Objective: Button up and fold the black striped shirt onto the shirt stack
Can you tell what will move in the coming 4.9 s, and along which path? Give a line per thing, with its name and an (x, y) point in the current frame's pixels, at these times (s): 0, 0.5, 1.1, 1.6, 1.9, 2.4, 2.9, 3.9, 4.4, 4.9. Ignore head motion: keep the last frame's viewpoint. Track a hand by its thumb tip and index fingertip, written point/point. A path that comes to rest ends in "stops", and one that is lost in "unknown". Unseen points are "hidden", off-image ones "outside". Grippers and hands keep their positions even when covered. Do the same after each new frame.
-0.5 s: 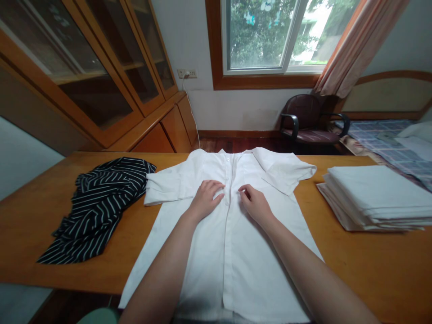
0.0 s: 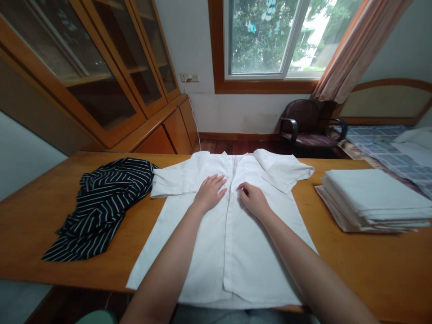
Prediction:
left hand: (225, 189)/(228, 181) (224, 188)/(227, 180) (224, 204)/(223, 208) (227, 233)/(226, 236) stops
right hand: (241, 191)/(238, 191) (237, 204)/(236, 204) (238, 219)/(242, 221) (238, 218)/(242, 221) (233, 230)/(232, 232) (231, 234)/(230, 233) (230, 234)/(232, 234) (231, 231)/(232, 233) (232, 232)/(233, 234) (234, 234)/(234, 237)

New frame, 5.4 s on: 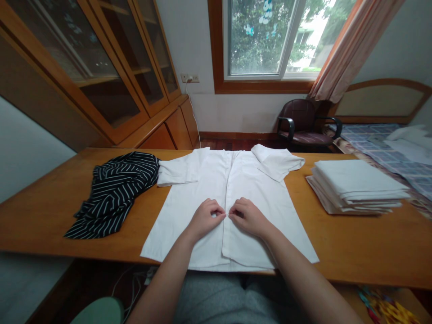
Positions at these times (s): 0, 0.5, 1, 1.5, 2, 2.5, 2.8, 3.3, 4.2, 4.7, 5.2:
left hand: (225, 214)/(224, 217) (226, 214)/(225, 217) (227, 215)/(226, 218) (226, 215)/(226, 219) (215, 209)/(217, 212) (215, 206)/(218, 209) (219, 208)/(225, 205) (219, 212)/(232, 209) (229, 216)/(230, 202) (224, 216)/(228, 206) (222, 221)/(227, 206)
right hand: (231, 215)/(230, 218) (230, 215)/(230, 217) (230, 215)/(230, 216) (229, 215)/(224, 209) (229, 215)/(225, 214) (229, 215)/(229, 215) (231, 214)/(231, 214) (242, 206)/(243, 208) (241, 204)/(236, 197) (239, 208)/(232, 201) (266, 183)/(266, 177)

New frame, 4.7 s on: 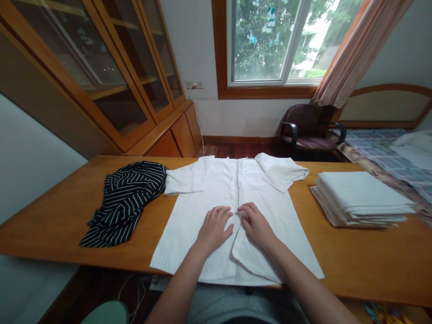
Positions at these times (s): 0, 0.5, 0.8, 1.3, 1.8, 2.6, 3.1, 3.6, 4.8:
white short-sleeved shirt: (235, 214) (233, 218) (234, 218) (233, 218) (233, 218) (242, 220) (238, 220) (223, 206) (211, 218)
left hand: (230, 226)/(233, 216) (228, 231)/(233, 217) (228, 231)/(233, 218) (221, 226)/(229, 217) (218, 228)/(223, 227) (249, 255)/(255, 257) (225, 215)/(218, 191) (219, 190)/(213, 180) (220, 197)/(232, 183)
right hand: (245, 219)/(237, 212) (270, 193)/(270, 188) (278, 188)/(277, 187) (283, 191)/(282, 185) (232, 189)/(237, 183) (240, 185)/(239, 177) (236, 178)/(236, 176) (240, 180)/(244, 176) (228, 212)/(232, 187)

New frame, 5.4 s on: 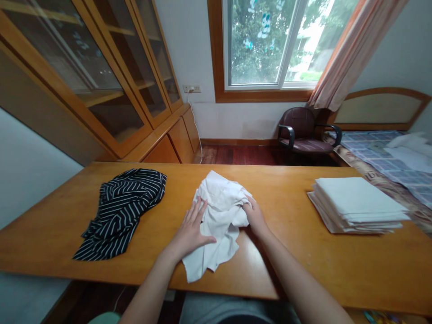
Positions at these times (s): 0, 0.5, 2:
white short-sleeved shirt: (216, 221) (225, 218) (120, 189)
left hand: (213, 239)/(206, 202) (226, 229)/(218, 201) (161, 198)/(154, 185)
right hand: (241, 202)/(237, 196) (228, 214)/(225, 216) (241, 214)/(236, 210)

